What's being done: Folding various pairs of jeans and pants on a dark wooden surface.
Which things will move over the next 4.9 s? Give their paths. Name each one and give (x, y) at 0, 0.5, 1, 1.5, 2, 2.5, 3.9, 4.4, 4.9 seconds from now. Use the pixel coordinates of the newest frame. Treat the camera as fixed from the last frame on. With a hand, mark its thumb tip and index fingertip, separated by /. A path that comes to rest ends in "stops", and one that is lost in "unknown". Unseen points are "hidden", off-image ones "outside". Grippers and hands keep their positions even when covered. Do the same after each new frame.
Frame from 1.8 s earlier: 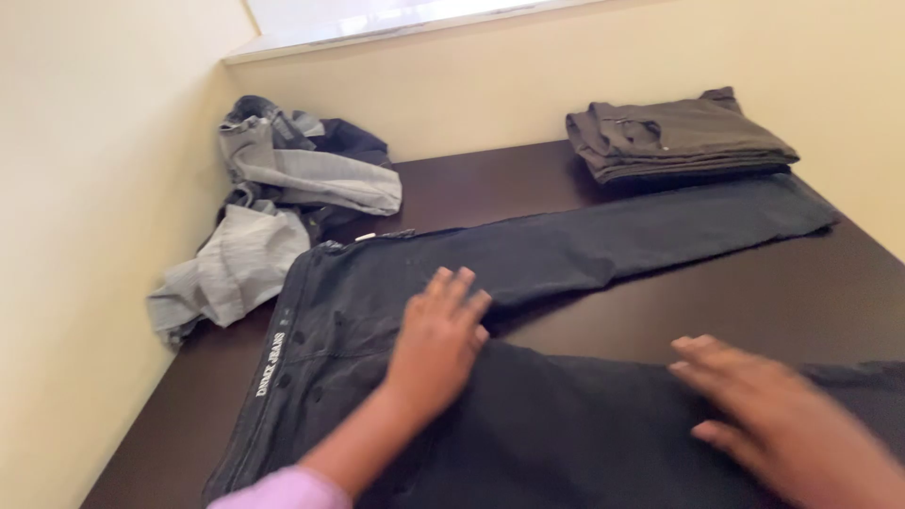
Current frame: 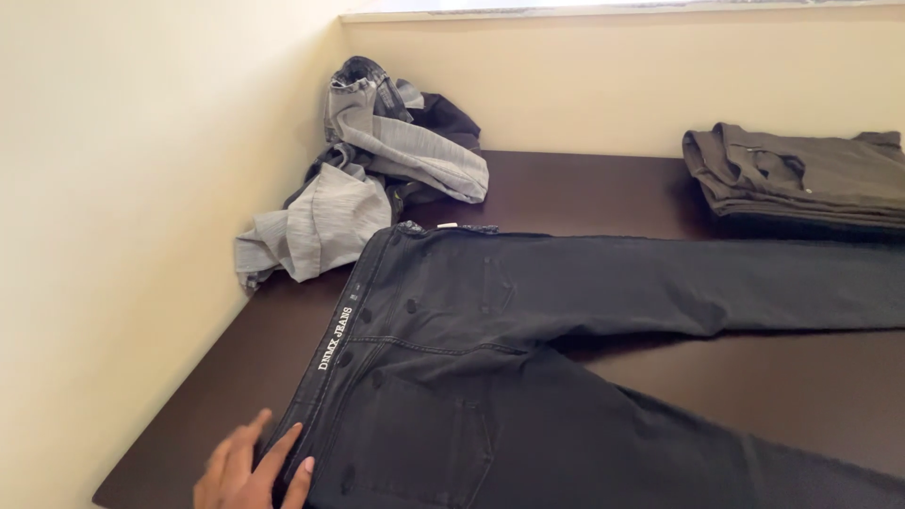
black inside-out jeans: (523, 353) (521, 355) (507, 360) (479, 372) (474, 410) (532, 380) (590, 408) (599, 303) (600, 292)
left hand: (307, 464)/(294, 431) (554, 314)/(557, 298) (558, 279)/(570, 260) (494, 309)/(497, 279) (518, 335)/(526, 302) (634, 321)/(652, 293) (576, 422)/(580, 401) (600, 284)/(607, 273) (553, 382)/(562, 342)

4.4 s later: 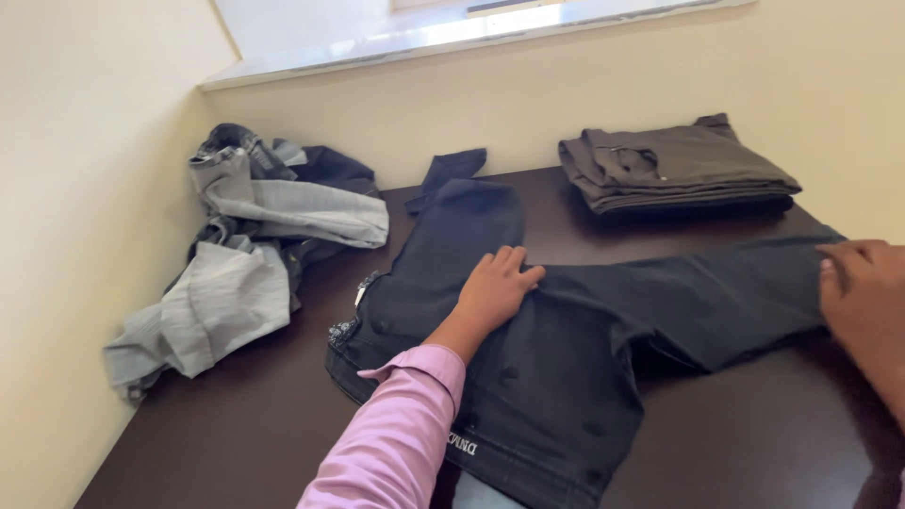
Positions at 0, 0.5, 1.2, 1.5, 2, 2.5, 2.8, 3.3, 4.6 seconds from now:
black inside-out jeans: (537, 304) (534, 295) (540, 294) (548, 307) (540, 306) (524, 286) (541, 279) (516, 280) (514, 280)
left hand: (533, 287)/(538, 274) (498, 401)/(501, 357) (554, 358)/(553, 360) (617, 387)/(596, 370) (587, 347)/(605, 330) (588, 298)/(596, 292) (591, 338)/(593, 319) (578, 308)/(578, 288) (579, 295)/(582, 272)
right hand: (827, 266)/(825, 257) (735, 308)/(726, 272) (630, 388)/(631, 348) (669, 341)/(680, 336) (654, 360)/(659, 307) (663, 334)/(656, 308) (666, 333)/(642, 327) (628, 324)/(638, 315) (651, 280)/(649, 267)

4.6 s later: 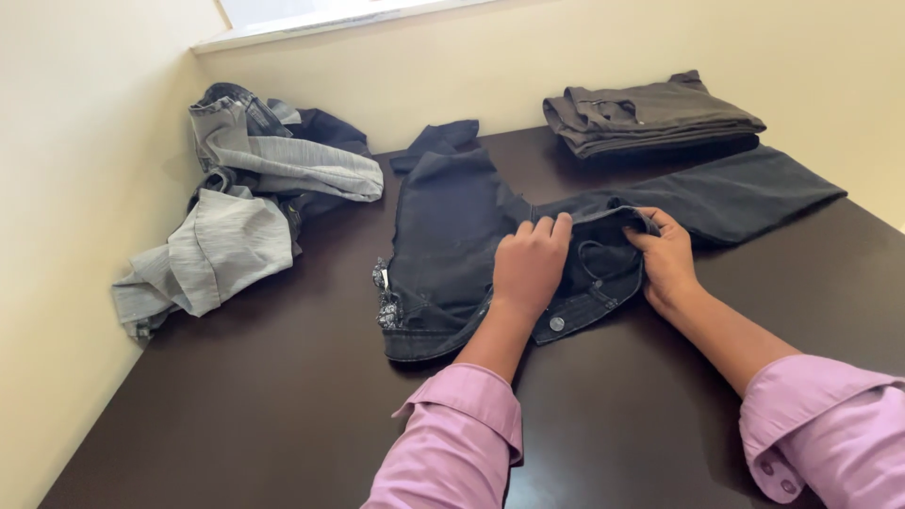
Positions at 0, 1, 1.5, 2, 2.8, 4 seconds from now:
black inside-out jeans: (495, 233) (572, 243) (529, 253) (534, 249) (553, 271) (503, 301)
left hand: (558, 239)/(560, 216) (563, 256)/(565, 221) (611, 283)/(626, 253) (558, 269)/(554, 264) (562, 277)/(545, 267) (517, 278)/(485, 256)
right hand: (625, 226)/(623, 214) (607, 259)/(614, 245) (627, 246)/(639, 242) (600, 274)/(601, 253) (617, 251)/(672, 239) (583, 265)/(576, 264)

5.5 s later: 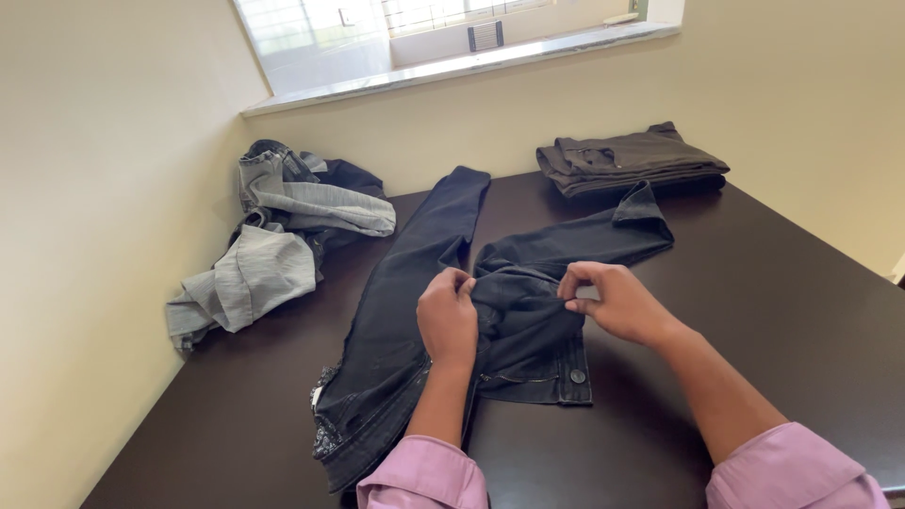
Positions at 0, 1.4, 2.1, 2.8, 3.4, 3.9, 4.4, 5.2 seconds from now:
black inside-out jeans: (495, 311) (511, 285) (504, 313) (492, 311) (503, 286) (495, 298) (510, 317) (503, 315)
left hand: (469, 278)/(465, 279) (512, 315)/(522, 296) (479, 290)/(477, 294) (457, 285)/(456, 288) (530, 317)/(520, 306) (534, 339)/(541, 339) (499, 315)/(504, 311) (482, 304)/(487, 283)
right hand: (566, 308)/(568, 298) (553, 279)/(552, 280) (543, 319)/(545, 320) (558, 319)/(568, 310) (539, 279)/(549, 277) (568, 268)/(580, 278) (535, 311)/(528, 308) (539, 315)/(543, 309)

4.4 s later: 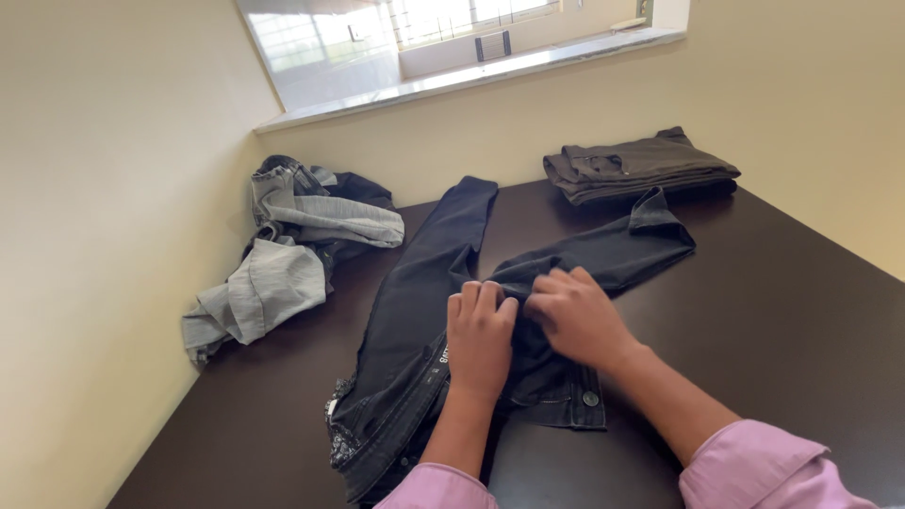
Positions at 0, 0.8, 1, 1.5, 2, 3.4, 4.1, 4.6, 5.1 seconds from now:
black inside-out jeans: (516, 318) (509, 316) (503, 319) (501, 320) (490, 320) (527, 316) (518, 319) (497, 321) (510, 321)
left hand: (506, 316)/(511, 312) (488, 306)/(492, 284) (481, 303)/(481, 293) (475, 298)/(478, 301) (438, 287)/(441, 287) (510, 312)/(511, 303) (509, 307)/(512, 298) (456, 288)/(457, 284) (491, 300)/(492, 297)
right hand: (541, 311)/(534, 309) (545, 315)/(549, 309) (555, 314)/(559, 308) (579, 326)/(584, 318) (553, 325)/(568, 318) (540, 283)/(546, 281) (548, 269)/(558, 263) (548, 324)/(551, 314) (537, 302)/(546, 296)

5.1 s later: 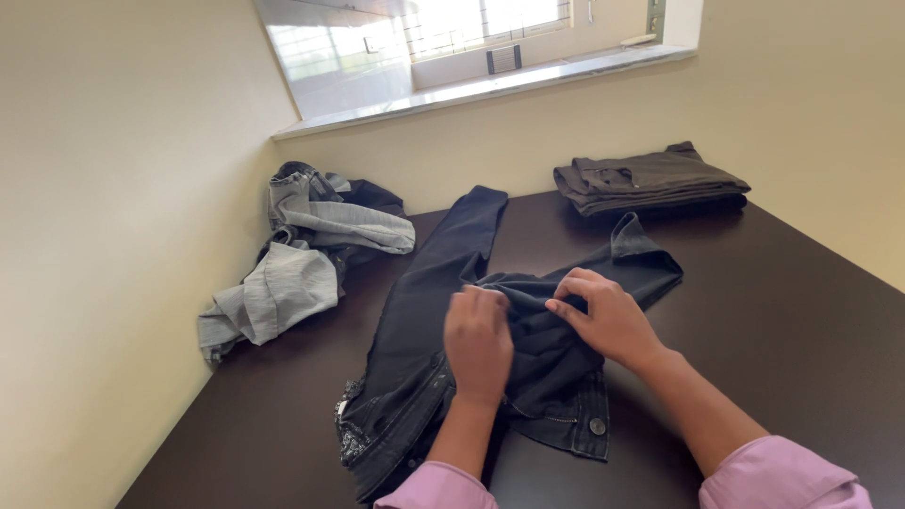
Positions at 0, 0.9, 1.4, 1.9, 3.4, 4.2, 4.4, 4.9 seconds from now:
black inside-out jeans: (520, 328) (496, 315) (532, 326) (515, 330) (526, 332) (538, 329) (547, 325) (537, 324)
left hand: (502, 306)/(503, 303) (574, 341)/(559, 348) (523, 313)/(529, 292) (487, 296)/(485, 289) (520, 307)/(516, 305) (530, 318)/(529, 325) (547, 314)/(540, 316) (531, 296)/(544, 291)
right hand: (547, 310)/(557, 304) (584, 277)/(587, 271) (551, 339)/(552, 319) (564, 336)/(557, 338) (560, 306)/(567, 305) (590, 283)/(591, 271) (583, 286)/(582, 275) (576, 285)/(580, 270)

